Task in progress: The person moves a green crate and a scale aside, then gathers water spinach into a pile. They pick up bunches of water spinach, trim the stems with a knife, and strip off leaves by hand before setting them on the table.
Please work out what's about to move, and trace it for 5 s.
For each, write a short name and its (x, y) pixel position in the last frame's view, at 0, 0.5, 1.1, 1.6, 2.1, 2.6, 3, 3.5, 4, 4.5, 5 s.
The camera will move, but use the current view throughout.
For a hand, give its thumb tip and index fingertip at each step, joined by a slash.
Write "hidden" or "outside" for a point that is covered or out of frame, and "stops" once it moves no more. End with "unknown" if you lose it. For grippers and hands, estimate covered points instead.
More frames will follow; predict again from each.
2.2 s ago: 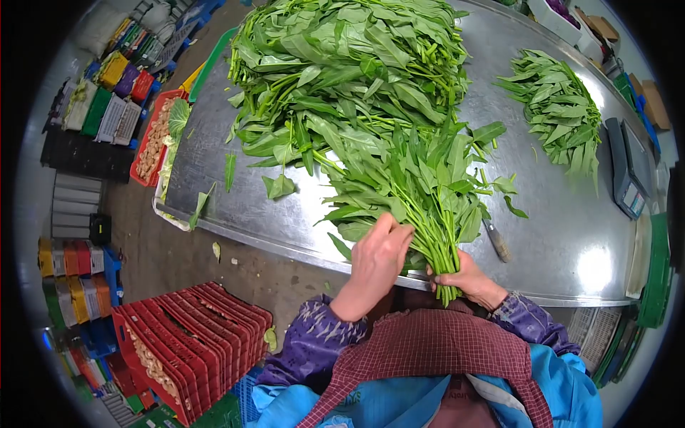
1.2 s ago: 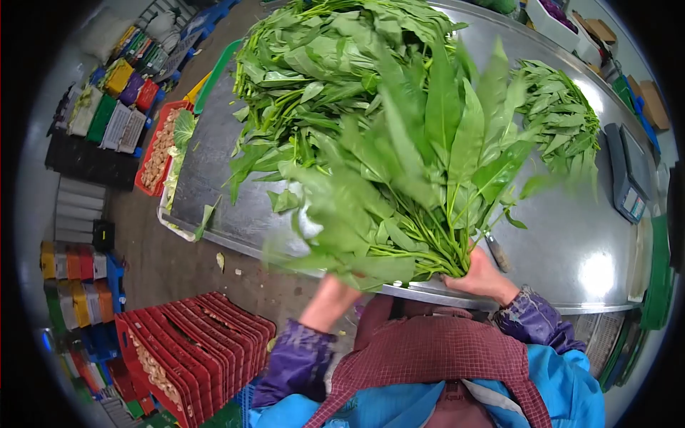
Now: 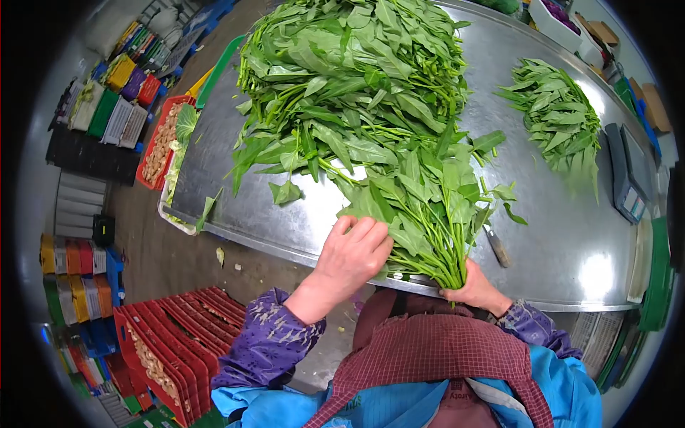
bunch of water spinach: (425, 216) (420, 220) (395, 236) (392, 241) (419, 225) (579, 224) (573, 237) (573, 231) (547, 240) stops
left hand: (378, 251)/(384, 238) (278, 197)/(268, 189) (303, 249)/(307, 241) (301, 244)/(300, 235) (317, 232)/(316, 223) (370, 217)/(369, 210) (415, 220)/(412, 213) (396, 230)/(396, 223) (350, 230)/(357, 227) (235, 107)/(234, 103) (304, 62)/(295, 42)
right hand: (442, 291)/(440, 257) (450, 285)/(449, 248) (466, 234)/(449, 217) (469, 233)/(453, 214) (490, 225)/(483, 199) (595, 250)/(595, 240) (594, 273)/(602, 251) (590, 248)/(594, 231) (462, 89)/(459, 73) (430, 62)/(434, 41) (357, 0)/outside

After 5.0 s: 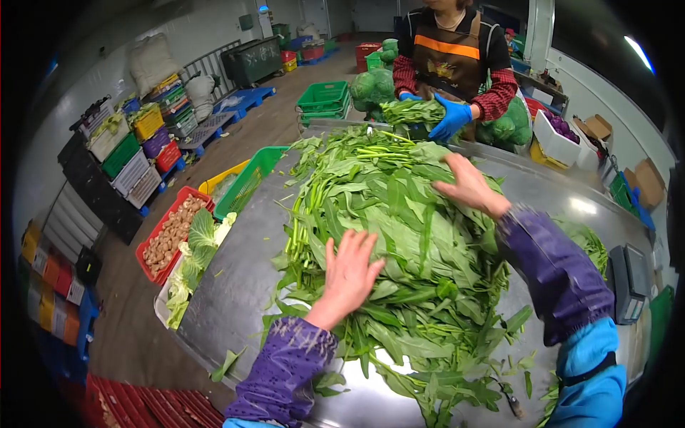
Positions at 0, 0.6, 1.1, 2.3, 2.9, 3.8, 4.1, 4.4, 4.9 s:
bunch of water spinach: (391, 160) (368, 160) (365, 163) (444, 419) (436, 420) (426, 419) (389, 405) (378, 397) (376, 408)
curved knife with wooden handle: (511, 398) (511, 398) hidden hidden hidden (505, 385) (512, 412) (472, 390) (488, 393)
right hand: (438, 185)/(444, 161) (392, 166)/(398, 143) (389, 165)/(391, 145) (494, 403)/(490, 389) (495, 412)/(489, 403) (508, 403)/(514, 391) (505, 407)/(510, 399) (474, 404)/(477, 394) (487, 409)/(492, 397)

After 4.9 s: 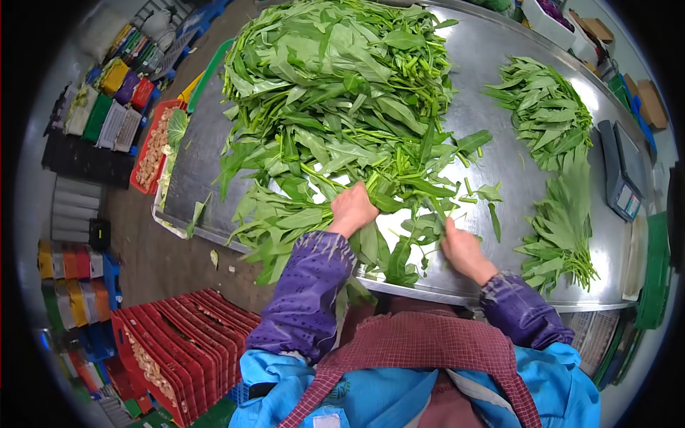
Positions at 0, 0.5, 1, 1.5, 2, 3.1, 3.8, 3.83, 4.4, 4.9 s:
bunch of water spinach: (310, 221) (381, 224) (393, 235) (383, 225) (314, 227) (344, 263) (342, 271) (343, 271) (339, 271) (358, 274)
curved knife with wooden handle: (442, 220) (501, 211) stops
left hand: (376, 204)/(360, 195) (423, 159)/(381, 128) (393, 262)/(374, 233) (390, 266)/(371, 224) (281, 266)/(297, 216) (295, 285)/(332, 242) (299, 286)/(340, 249) (302, 286)/(344, 250) (290, 291)/(329, 258) (313, 303)/(324, 252)
right hand: (444, 241)/(448, 226) (381, 220)/(374, 192) (396, 211)/(397, 195) (404, 223)/(406, 205) (409, 264)/(413, 244) (414, 205)/(420, 189) (411, 212)/(410, 194) (399, 224)/(395, 205) (452, 191)/(453, 172) (441, 228)/(424, 230)

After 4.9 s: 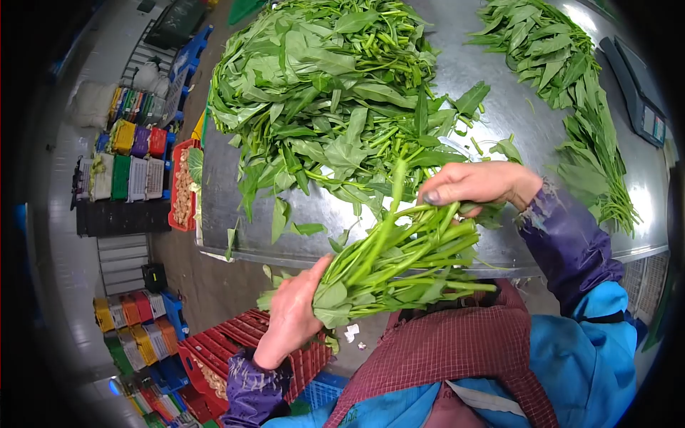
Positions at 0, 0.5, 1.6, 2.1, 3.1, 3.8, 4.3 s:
bunch of water spinach: (364, 270) (349, 263) (355, 263) (353, 267) (339, 261) (357, 269) (358, 272)
left hand: (328, 304)/(324, 256) (332, 298)/(317, 252) (331, 303)/(313, 257) (326, 301)/(318, 254) (325, 305)/(312, 263) (343, 317)/(330, 268) (350, 315)/(333, 262)
right hand: (428, 211)/(418, 214) (417, 246)/(399, 220) (439, 144)/(437, 137) (378, 204)/(376, 192) (396, 237)/(381, 216) (471, 151)/(466, 137) (389, 230)/(383, 223)

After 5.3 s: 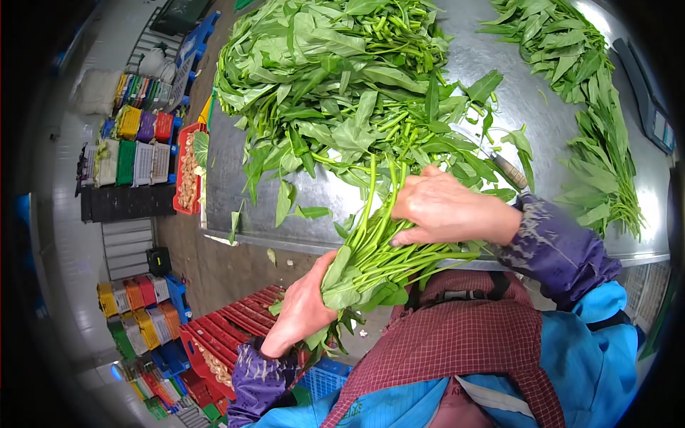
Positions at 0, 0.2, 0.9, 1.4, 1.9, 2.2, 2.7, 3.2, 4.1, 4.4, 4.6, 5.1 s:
bunch of water spinach: (364, 262) (365, 262) (356, 254) (352, 261) (341, 264) (355, 260) (352, 270) (358, 280) (361, 286) (356, 277) (362, 277) (378, 280)
left hand: (340, 305)/(331, 251) (340, 306)/(332, 252) (355, 299)/(339, 255) (347, 314)/(341, 277) (336, 323)/(332, 280) (350, 321)/(346, 278) (349, 322)/(347, 283) (351, 327)/(356, 289) (334, 327)/(355, 304) (334, 320)/(357, 291) (334, 321)/(354, 297) (358, 336)/(368, 305)
right hand: (408, 237)/(412, 223) (402, 224)/(405, 218) (421, 215)/(415, 209) (395, 241)/(395, 223) (459, 109)/(453, 100) (413, 159)/(412, 139) (429, 117)/(427, 117) (397, 239)/(395, 228) (480, 122)/(475, 109) (401, 247)/(407, 232) (409, 251)/(418, 251) (454, 230)/(440, 235)

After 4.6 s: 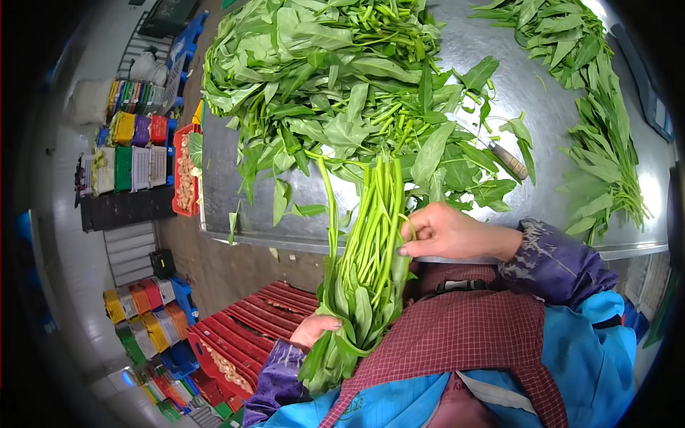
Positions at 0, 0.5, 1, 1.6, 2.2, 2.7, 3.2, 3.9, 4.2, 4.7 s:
bunch of water spinach: (361, 276) (377, 279) (383, 282) (354, 187) (381, 173) (378, 190) (367, 201) (372, 190) stops
left hand: (334, 322)/(354, 296) (358, 337)/(367, 304) (353, 337)/(366, 296) (232, 161)/(217, 146) (408, 246)/(410, 227) (406, 253)/(407, 237) (389, 263)/(383, 249) (411, 256)/(406, 230) (418, 257)/(408, 232) (416, 253)/(405, 228)
right hand: (405, 251)/(415, 250) (450, 230)/(436, 235) (419, 175)/(390, 129) (421, 260)/(408, 250) (423, 248)/(418, 223) (418, 245)/(420, 225) (408, 264)/(405, 224) (402, 235)/(398, 226) (396, 231)/(399, 225) (446, 244)/(446, 240)

